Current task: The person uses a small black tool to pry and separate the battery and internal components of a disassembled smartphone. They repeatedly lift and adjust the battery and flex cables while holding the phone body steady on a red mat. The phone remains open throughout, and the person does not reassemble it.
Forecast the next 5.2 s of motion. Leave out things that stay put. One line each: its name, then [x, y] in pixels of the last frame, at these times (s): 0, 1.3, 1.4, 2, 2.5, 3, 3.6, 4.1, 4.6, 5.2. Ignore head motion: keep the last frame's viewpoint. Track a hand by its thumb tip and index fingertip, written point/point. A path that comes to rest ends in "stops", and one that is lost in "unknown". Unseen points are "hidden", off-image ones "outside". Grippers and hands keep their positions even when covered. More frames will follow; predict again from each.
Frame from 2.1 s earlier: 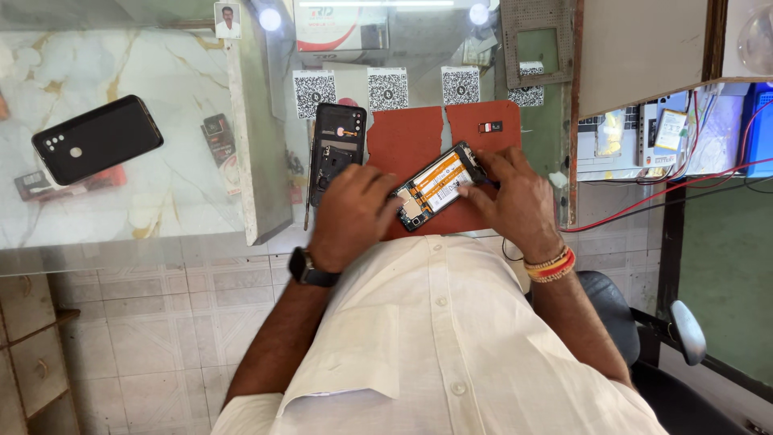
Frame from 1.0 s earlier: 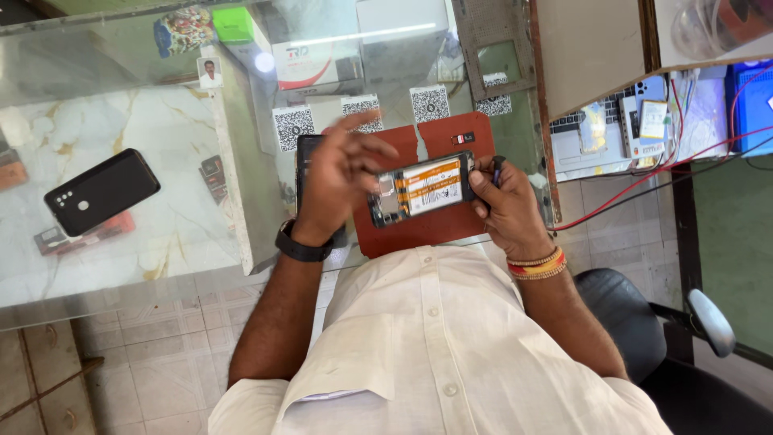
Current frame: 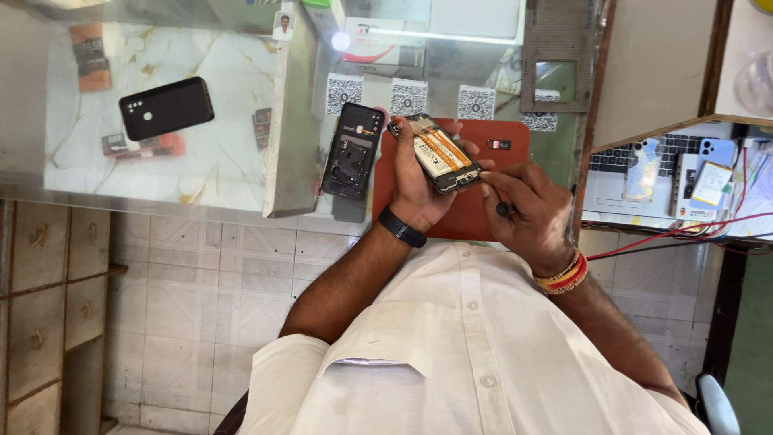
opened smartphone with exposed battery: [437, 152] [446, 164] [447, 164] [442, 155] [445, 157] [457, 163] [445, 153] [440, 150] [429, 153] [426, 159]
small black screwdriver: [504, 208] [483, 229] [483, 229] [490, 229] [490, 226] [492, 210] [502, 208] [484, 222] [486, 217] [480, 217]
small black plastic speaker cover: [460, 179] [461, 196] [461, 195] [468, 190] hidden hidden hidden hidden [474, 163] [476, 161]
left hand: [392, 121]/[457, 128] [419, 130]/[468, 147] [419, 130]/[469, 148] [424, 125]/[453, 139] [430, 128]/[455, 141] [454, 133]/[468, 146] [438, 128]/[455, 144] [431, 133]/[447, 133] [436, 148]/[432, 123] [441, 153]/[437, 122]
right hand: [487, 184]/[487, 174] [474, 217]/[476, 186] [472, 213]/[474, 185] [472, 206]/[471, 190] [474, 206]/[464, 187] [490, 195]/[475, 171] [473, 202]/[471, 186] [477, 195]/[471, 179] [480, 189]/[483, 170] [481, 183]/[489, 163]

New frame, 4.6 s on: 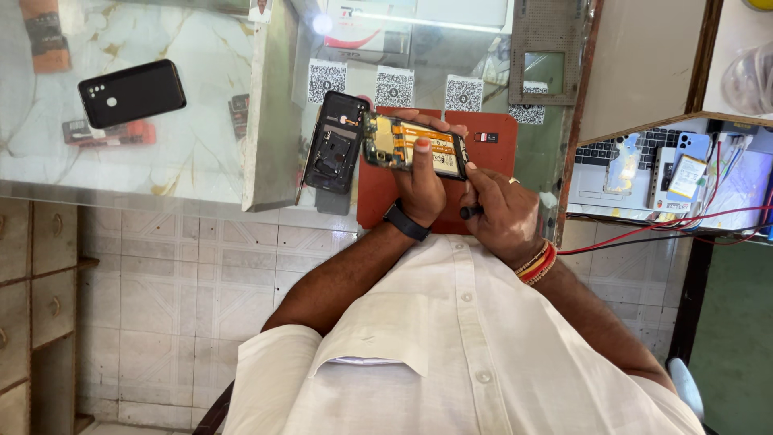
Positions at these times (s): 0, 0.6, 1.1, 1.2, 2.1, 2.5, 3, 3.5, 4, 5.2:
opened smartphone with exposed battery: [414, 145] [411, 151] [415, 171] [413, 170] [393, 142] [394, 143] [393, 142] [393, 147] [394, 154] [393, 184]
small black screwdriver: [471, 211] [466, 211] [475, 224] [474, 222] [544, 200] [539, 206] [474, 209] [472, 195] [487, 199] [483, 169]
small black plastic speaker cover: [460, 156] [465, 152] [470, 165] [469, 164] [431, 146] [431, 146] [433, 147] [442, 147] [442, 140] [430, 160]
left hand: [421, 140]/[418, 114] [426, 146]/[422, 112] [463, 204]/[435, 135] [466, 195]/[434, 138] [403, 157]/[411, 114] [400, 155]/[414, 115] [408, 148]/[412, 120] [436, 154]/[408, 124] [453, 160]/[438, 109] [439, 195]/[403, 155]
right hand: [466, 182]/[469, 163] [467, 176]/[476, 156] [475, 189]/[479, 170] [471, 191]/[477, 171] [547, 179]/[512, 180] [559, 206]/[523, 176] [447, 201]/[467, 187] [451, 191]/[467, 174] [462, 189]/[474, 176] [447, 180]/[452, 156]

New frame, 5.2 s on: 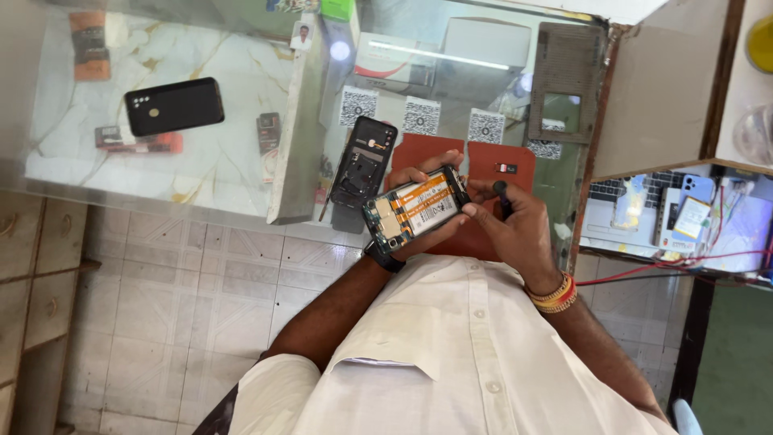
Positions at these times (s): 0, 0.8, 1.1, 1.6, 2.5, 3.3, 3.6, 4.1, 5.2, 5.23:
opened smartphone with exposed battery: [417, 208] [364, 241] [307, 231] [280, 194] [279, 219] [308, 204] [349, 182] [434, 188] [441, 183] [441, 183]
small black screwdriver: [502, 199] [481, 183] [440, 161] [492, 169] [512, 142] [413, 129] [478, 200] [500, 239] stops
small black plastic speaker cover: [458, 188] [436, 185] [399, 164] [367, 168] stops
left hand: [460, 222]/[430, 181] [419, 251]/[375, 205] [314, 243]/[329, 197] [255, 197]/[319, 179] [252, 225]/[314, 182] [278, 202]/[353, 168] [307, 162]/[402, 159] [408, 152]/[489, 180] [401, 144]/[475, 172] [401, 145]/[474, 172]
right hand: [468, 208]/[473, 185] [457, 189]/[448, 190] [418, 166]/[413, 164] [472, 161]/[483, 166] [487, 155]/[503, 148] [394, 132]/[399, 125] [448, 195]/[453, 192] [465, 241]/[461, 232] stops

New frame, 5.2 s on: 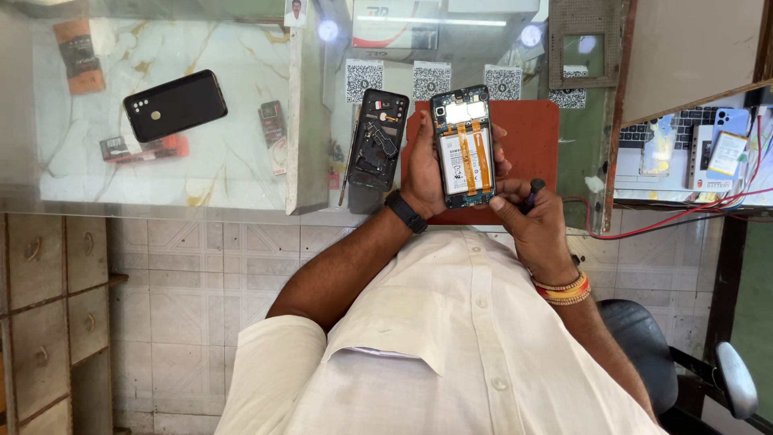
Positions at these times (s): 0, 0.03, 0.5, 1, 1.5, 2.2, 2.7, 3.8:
opened smartphone with exposed battery: [464, 146] [463, 147] [458, 152] [471, 165] [469, 160] stops
small black screwdriver: [531, 195] [532, 195] [532, 193] [547, 156] [563, 147] [538, 181] [508, 171] [512, 177]
left hand: [416, 110]/[498, 130] [415, 111]/[497, 130] [385, 121]/[461, 108] [385, 180]/[356, 135] [339, 187]/[295, 157] [338, 184]/[311, 170] [336, 182]/[315, 171] [449, 184]/[432, 114]
right hand: [493, 201]/[489, 193] [493, 201]/[490, 193] [496, 200]/[492, 191] [523, 174]/[518, 165] [543, 144]/[545, 134] [521, 178]/[525, 175] [486, 194]/[508, 136] [482, 200]/[494, 154]

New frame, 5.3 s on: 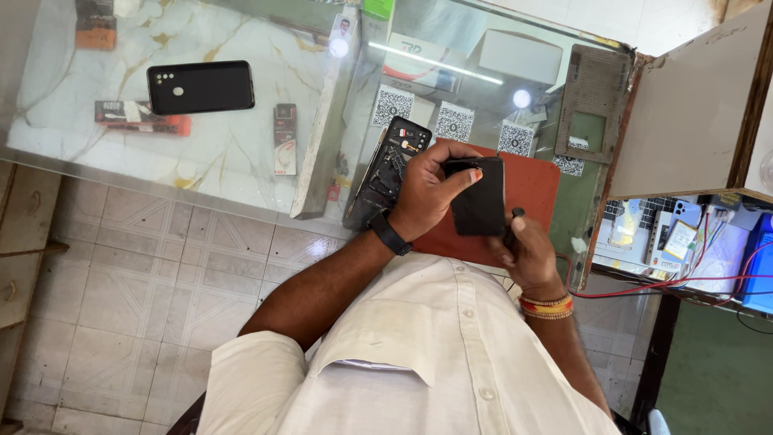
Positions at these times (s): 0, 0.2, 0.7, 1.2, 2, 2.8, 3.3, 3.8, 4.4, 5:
opened smartphone with exposed battery: [476, 196] [472, 187] [481, 192] [483, 198] [463, 186] [470, 175] [497, 182] [501, 179] [513, 178] [497, 182]
small black screwdriver: [513, 226] [529, 215] [542, 210] [534, 224] [536, 213] [541, 244] [533, 225] [554, 206] [587, 215] [561, 220]
left hand: [477, 174]/[479, 160] [478, 172]/[477, 162] [485, 195]/[492, 181] [479, 201]/[487, 180] [472, 180]/[456, 135] [477, 162]/[455, 142] [480, 152]/[486, 153] [489, 170]/[485, 164] [480, 190]/[480, 143] [466, 186]/[465, 125]
right hand: [521, 216]/[482, 217] [501, 217]/[496, 199] [503, 200]/[515, 177] [496, 207]/[503, 202] [505, 193]/[513, 190] [497, 228]/[511, 210] [514, 204]/[522, 208] [529, 191]/[534, 200] [567, 202]/[562, 206] [546, 206]/[539, 208]

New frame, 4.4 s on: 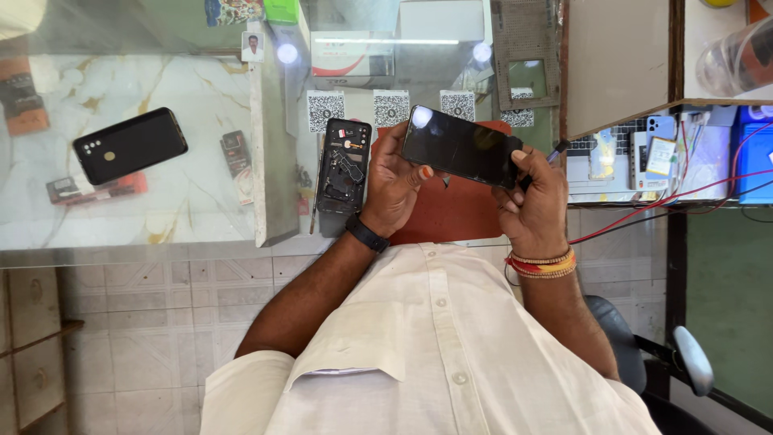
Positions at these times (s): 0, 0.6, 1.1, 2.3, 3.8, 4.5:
opened smartphone with exposed battery: [461, 146] [446, 154] [447, 148] [411, 172] [422, 173] [404, 165]
small black screwdriver: [543, 163] [520, 175] [531, 177] [471, 222] [421, 180] [461, 232]
left hand: [429, 168]/[420, 120] [413, 169]/[399, 107] [416, 159]/[400, 105] [355, 131]/[429, 126] [385, 128]/[442, 127] [336, 124]/[413, 115]
right hand: [521, 156]/[517, 161] [502, 165]/[496, 169] [496, 172]/[495, 170] [445, 203]/[453, 197] [429, 164]/[425, 166] [447, 201]/[441, 193]

